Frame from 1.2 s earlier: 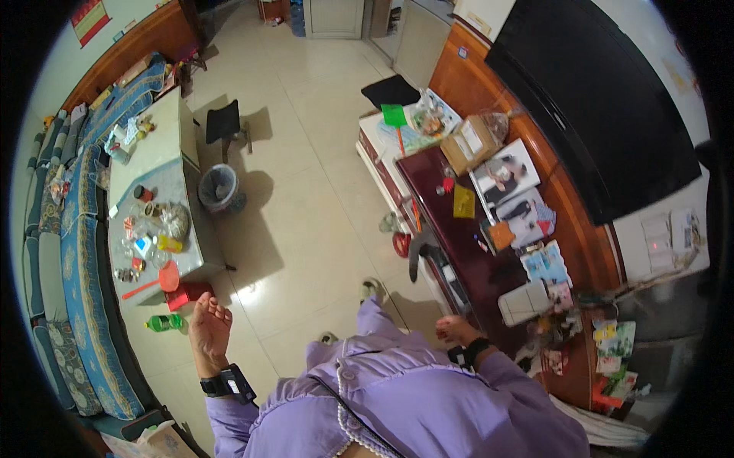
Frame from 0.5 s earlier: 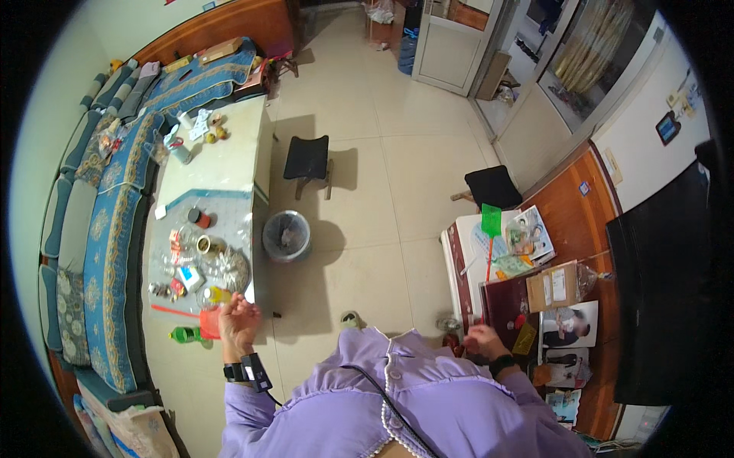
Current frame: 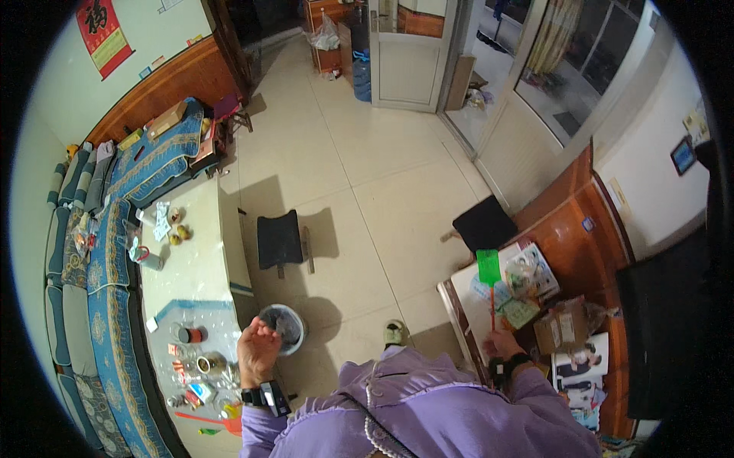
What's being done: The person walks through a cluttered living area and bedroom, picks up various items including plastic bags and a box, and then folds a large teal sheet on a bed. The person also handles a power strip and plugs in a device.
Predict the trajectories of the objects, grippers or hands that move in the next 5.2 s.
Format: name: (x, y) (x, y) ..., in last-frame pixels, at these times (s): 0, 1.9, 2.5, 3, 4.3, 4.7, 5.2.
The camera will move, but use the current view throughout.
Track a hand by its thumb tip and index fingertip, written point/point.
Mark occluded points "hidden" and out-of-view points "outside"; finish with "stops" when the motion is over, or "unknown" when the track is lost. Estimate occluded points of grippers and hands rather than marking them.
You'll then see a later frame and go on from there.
left hand: (253, 321)/(256, 321) (247, 57)/(248, 57) (217, 63)/(218, 62) (237, 31)/(238, 30) (234, 23)/(235, 23) (253, 6)/(255, 5) (235, 19)/(236, 18)
right hand: (487, 336)/(485, 340) (373, 88)/(371, 89) (312, 49)/(312, 51) (314, 39)/(314, 41) (291, 9)/(288, 11) (300, 8)/(297, 8) (282, 7)/(280, 7)

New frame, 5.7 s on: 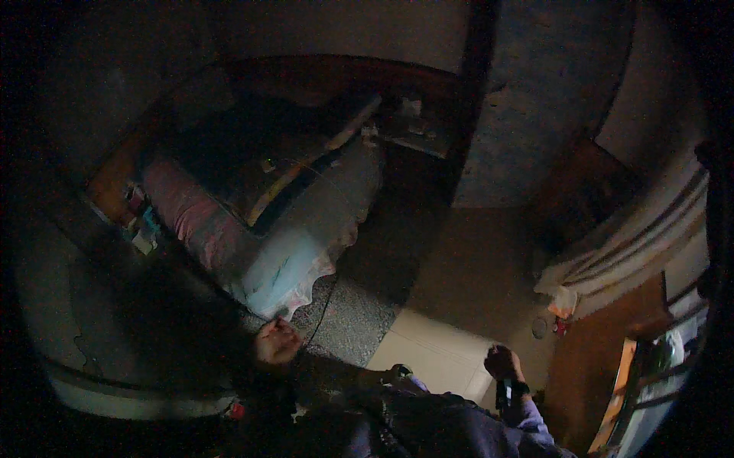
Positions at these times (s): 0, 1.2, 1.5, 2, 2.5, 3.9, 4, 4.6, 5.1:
left hand: (272, 323)/(277, 322) (264, 254)/(263, 257) (251, 256)/(251, 255) (269, 334)/(267, 333) (279, 424)/(275, 423) outside outside outside unknown
right hand: (497, 347)/(491, 349) (341, 181)/(341, 189) (351, 181)/(352, 189) (311, 200)/(314, 201) (218, 278)/(221, 278) outside outside unknown

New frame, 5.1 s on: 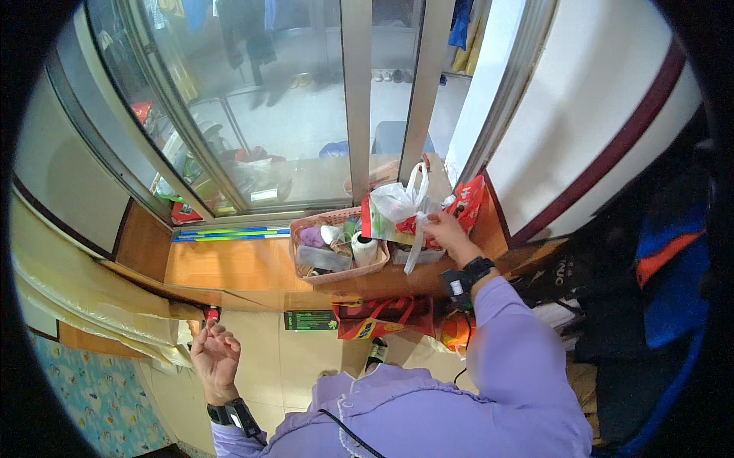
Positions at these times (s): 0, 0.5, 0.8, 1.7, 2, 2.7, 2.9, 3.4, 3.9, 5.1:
white plastic bag with red print: (401, 204) (401, 205) (426, 190) (333, 260) (329, 260) (306, 239) (317, 239) (316, 246) (315, 251) (280, 201)
green and red foil tea pouch: (385, 224) (385, 224) (385, 224) (385, 224) (385, 224) (385, 224) (385, 224) (398, 210) (464, 212) (306, 239)
left hand: (203, 330)/(207, 323) (250, 298)/(255, 293) (268, 282)/(272, 278) (324, 275)/(331, 270) (321, 283)/(327, 273) (293, 254)/(288, 235) (310, 253)/(308, 231) (286, 256)/(282, 245) (301, 274)/(301, 261) (256, 256)/(247, 241)
right hand: (421, 224)/(426, 216) (414, 218)/(415, 207) (450, 183)/(441, 183) (356, 248)/(343, 253) (348, 270)/(341, 262) (329, 256)/(325, 241) (352, 243)/(351, 231) (409, 235)/(410, 223) (472, 240)/(466, 245) (298, 273)/(301, 256)

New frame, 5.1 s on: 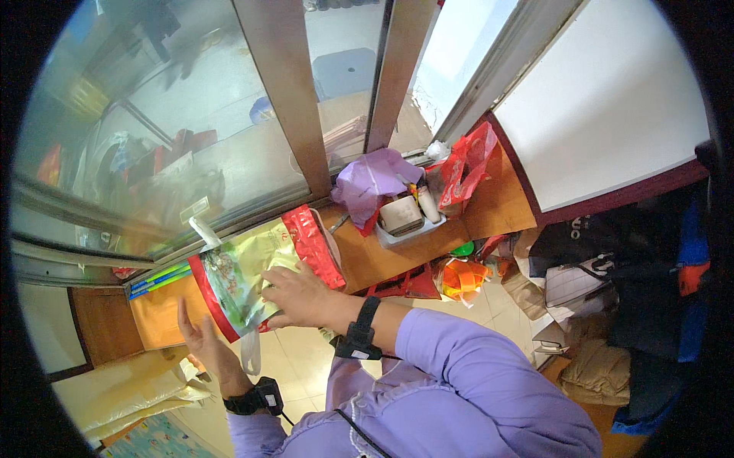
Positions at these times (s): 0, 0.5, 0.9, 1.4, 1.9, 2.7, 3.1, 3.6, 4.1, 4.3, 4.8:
purple plastic bag: (373, 182) (368, 182) (357, 178) (337, 291) (355, 304) (344, 331) (379, 324) (401, 310) (439, 265) (418, 266) (342, 281)
left hand: (216, 317)/(196, 301) (256, 319)/(244, 286) (279, 314)/(265, 279) (317, 329)/(311, 292) (339, 337)/(333, 310) (323, 336)/(313, 310) (349, 328)/(341, 305) (350, 308)/(343, 287) (319, 316)/(309, 285) (253, 317)/(239, 294) (234, 332)/(220, 316)
right hand: (275, 319)/(269, 295) (373, 199)/(374, 191) (385, 174)/(379, 167) (352, 318)/(345, 310) (363, 329)/(361, 296) (363, 357)/(353, 331) (380, 343)/(373, 322) (393, 337)/(385, 314) (437, 285)/(436, 267) (434, 276)/(431, 260) (379, 276)/(369, 254)

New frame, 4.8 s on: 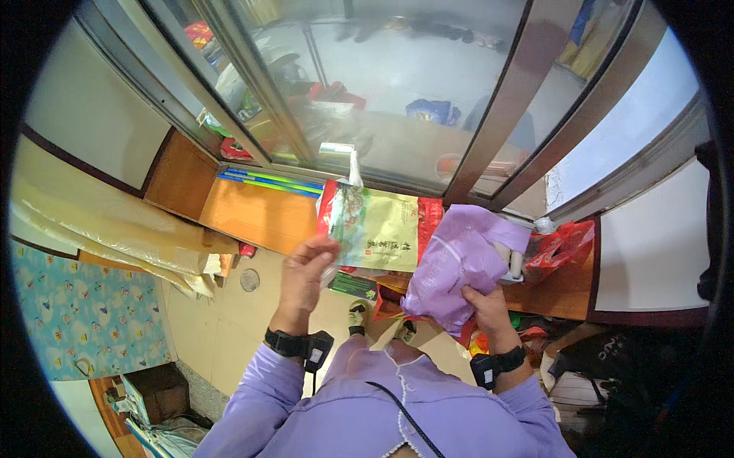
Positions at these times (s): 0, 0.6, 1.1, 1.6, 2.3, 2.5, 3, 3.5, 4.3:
white plastic bag with red print: (354, 175) (354, 175) (354, 175) (354, 175) (354, 175) (354, 175) (336, 205) (354, 227) (351, 221)
green and red foil tea pouch: (378, 229) (382, 230) (381, 230) (378, 230) (380, 232) (384, 230) (418, 230) (507, 238) (482, 251)
purple plastic bag: (461, 263) (557, 245) (514, 242) (509, 247) (502, 220) stops
left hand: (326, 255)/(323, 236) (323, 242)/(322, 233) (320, 235)/(322, 227) (318, 236)/(320, 230) (322, 238)/(323, 229) (327, 241)/(327, 230) (327, 240)/(326, 228) (323, 234)/(320, 228) (331, 243)/(338, 230)
right hand: (463, 287)/(464, 266) (522, 265)/(526, 258) (494, 254)/(499, 248) (494, 266)/(501, 260) (471, 270)/(482, 273) (437, 267)/(447, 266) (473, 257)/(481, 249) (543, 266)/(550, 253) (506, 265)/(518, 254)

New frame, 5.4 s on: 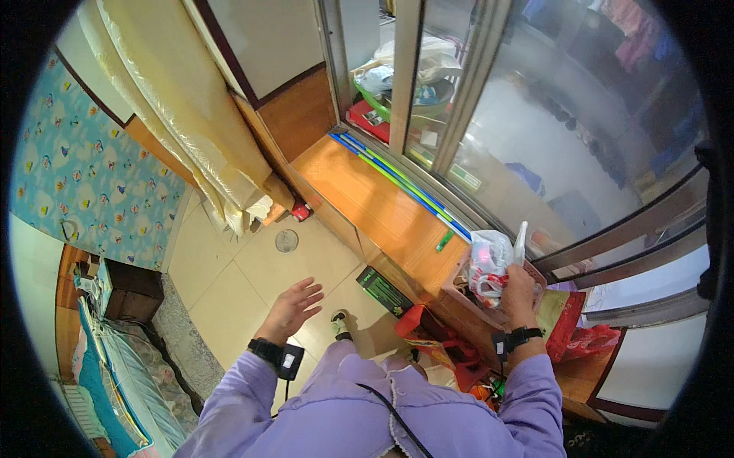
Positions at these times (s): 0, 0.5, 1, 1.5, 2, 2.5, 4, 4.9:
white plastic bag with red print: (492, 264) (498, 262) (489, 259) (473, 261) (473, 261) (473, 261) (473, 261) hidden
left hand: (307, 289)/(312, 280) (242, 281)/(250, 275) (207, 305)/(212, 299) (150, 300)/(153, 295) (137, 281)/(140, 277) (124, 309)/(125, 307) (105, 239)/(106, 237) (131, 176)/(135, 175)
right hand: (512, 279)/(512, 267) (485, 282)/(504, 263) (482, 260)/(498, 239) (286, 251)/(291, 239) (257, 207)/(265, 201) (184, 209)/(186, 203) (196, 129)/(204, 118) (205, 127)/(213, 129)

